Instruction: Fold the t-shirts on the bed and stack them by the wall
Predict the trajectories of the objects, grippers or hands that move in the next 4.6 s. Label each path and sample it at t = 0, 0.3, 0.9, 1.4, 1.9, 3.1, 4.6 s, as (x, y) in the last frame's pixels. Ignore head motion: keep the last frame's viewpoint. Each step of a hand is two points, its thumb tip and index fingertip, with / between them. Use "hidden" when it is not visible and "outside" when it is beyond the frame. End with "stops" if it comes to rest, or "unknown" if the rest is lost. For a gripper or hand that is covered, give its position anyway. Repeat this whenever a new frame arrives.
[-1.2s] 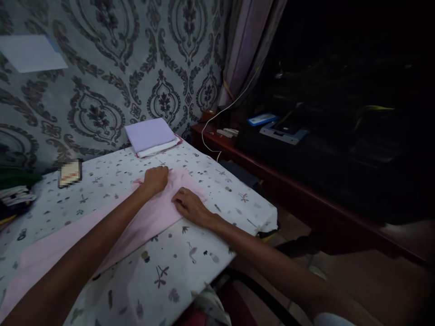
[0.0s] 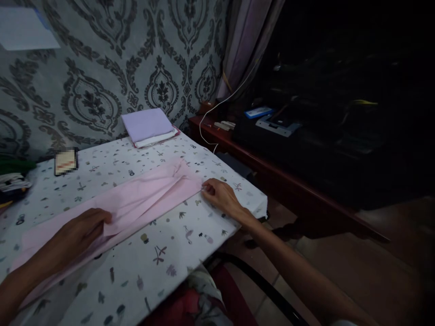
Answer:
pink t-shirt: (126, 206) (127, 207) (122, 208) (126, 210) (130, 208) (140, 199) (148, 194)
left hand: (104, 225)/(111, 220) (103, 225)/(110, 223) (99, 229)/(108, 232) (107, 197)/(109, 200) (122, 181)/(126, 180) (6, 248)/(13, 242) (95, 194)/(98, 192)
right hand: (206, 193)/(203, 188) (206, 187)/(203, 188) (183, 180)/(178, 180) (184, 183)/(178, 182) (184, 182)/(177, 183) (111, 216)/(107, 205) (118, 199)/(114, 192)

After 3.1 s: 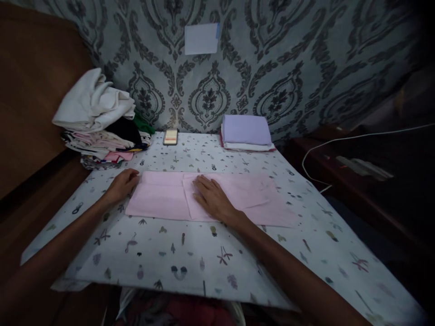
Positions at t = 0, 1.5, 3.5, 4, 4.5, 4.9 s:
pink t-shirt: (221, 195) (236, 196) (254, 193) (262, 200) (267, 202) (260, 201)
left hand: (139, 176)/(139, 174) (201, 172)/(198, 171) (233, 169)/(230, 163) (273, 193)/(267, 177) (289, 202)/(283, 181) (283, 207)/(281, 191)
right hand: (196, 195)/(193, 184) (211, 186)/(206, 177) (249, 171)/(229, 166) unknown

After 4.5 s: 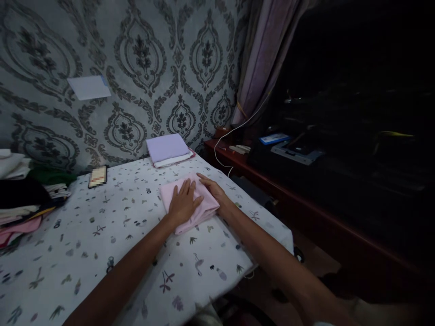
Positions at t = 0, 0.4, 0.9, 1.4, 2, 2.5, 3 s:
pink t-shirt: (190, 204) (186, 205) (186, 205) (188, 203) (161, 205) (165, 190) (166, 145)
left hand: (201, 196)/(195, 181) (202, 202)/(200, 189) (163, 186)/(163, 182) (181, 204)/(178, 201) (137, 195)/(135, 198) (155, 191)/(151, 185) unknown
right hand: (198, 179)/(192, 173) (186, 184)/(182, 177) (188, 188)/(186, 180) (194, 186)/(194, 177) (175, 190)/(177, 185) (178, 178)/(177, 179) (176, 140)/(176, 140)

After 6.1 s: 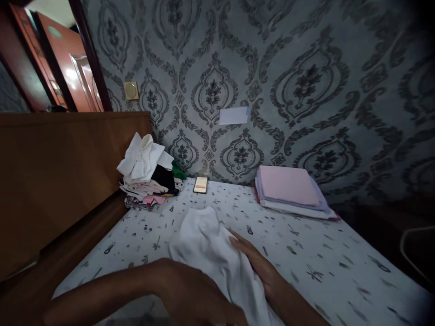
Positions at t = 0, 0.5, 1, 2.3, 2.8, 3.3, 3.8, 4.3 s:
white t-shirt with dark stripes: (214, 254) (219, 286) (216, 284) outside (276, 247) (228, 268) (219, 287) (222, 279)
left hand: outside (189, 228)/(191, 220) (196, 213)/(197, 213) outside/(301, 313) (192, 175)/(191, 167) (205, 176)/(201, 178) (201, 246)/(202, 231) (178, 214)/(173, 216)
right hand: (229, 232)/(219, 225) (246, 247)/(231, 242) (241, 259)/(234, 252) outside unknown

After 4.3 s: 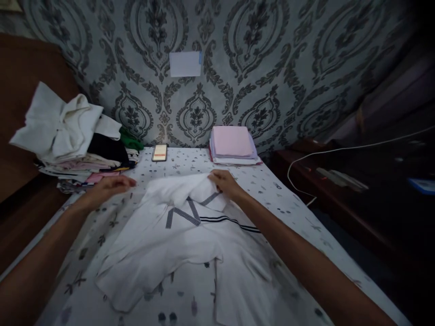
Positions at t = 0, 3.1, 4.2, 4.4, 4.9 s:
white t-shirt with dark stripes: (187, 226) hidden (183, 243) (183, 244) (192, 235)
right hand: (210, 175)/(212, 180) outside (219, 181)/(220, 176) (228, 196)/(232, 195) (249, 185)/(249, 188)

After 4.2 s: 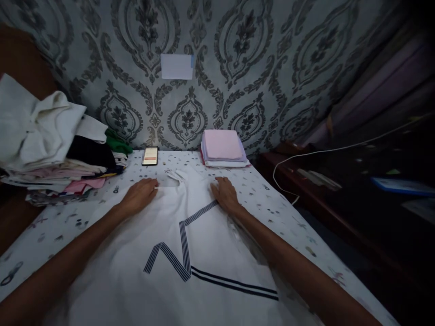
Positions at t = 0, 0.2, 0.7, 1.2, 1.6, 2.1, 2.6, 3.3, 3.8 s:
white t-shirt with dark stripes: (178, 254) (178, 254) (187, 244) (191, 243) (188, 241) (188, 242) (185, 244) (185, 236) (185, 237)
left hand: (154, 188)/(156, 187) (180, 176)/(179, 172) (194, 158)/(195, 155) (165, 180)/(161, 179) (142, 178)/(141, 177) (159, 199)/(157, 188) (126, 197)/(118, 196) (127, 191)/(120, 189) (126, 189)/(123, 186)
right hand: (212, 185)/(213, 180) (221, 200)/(226, 198) (242, 188)/(242, 192) (215, 183)/(211, 182) (201, 178)/(199, 172) (197, 199)/(194, 190) (160, 224)/(157, 210) (98, 245)/(98, 227) (108, 240)/(100, 231)

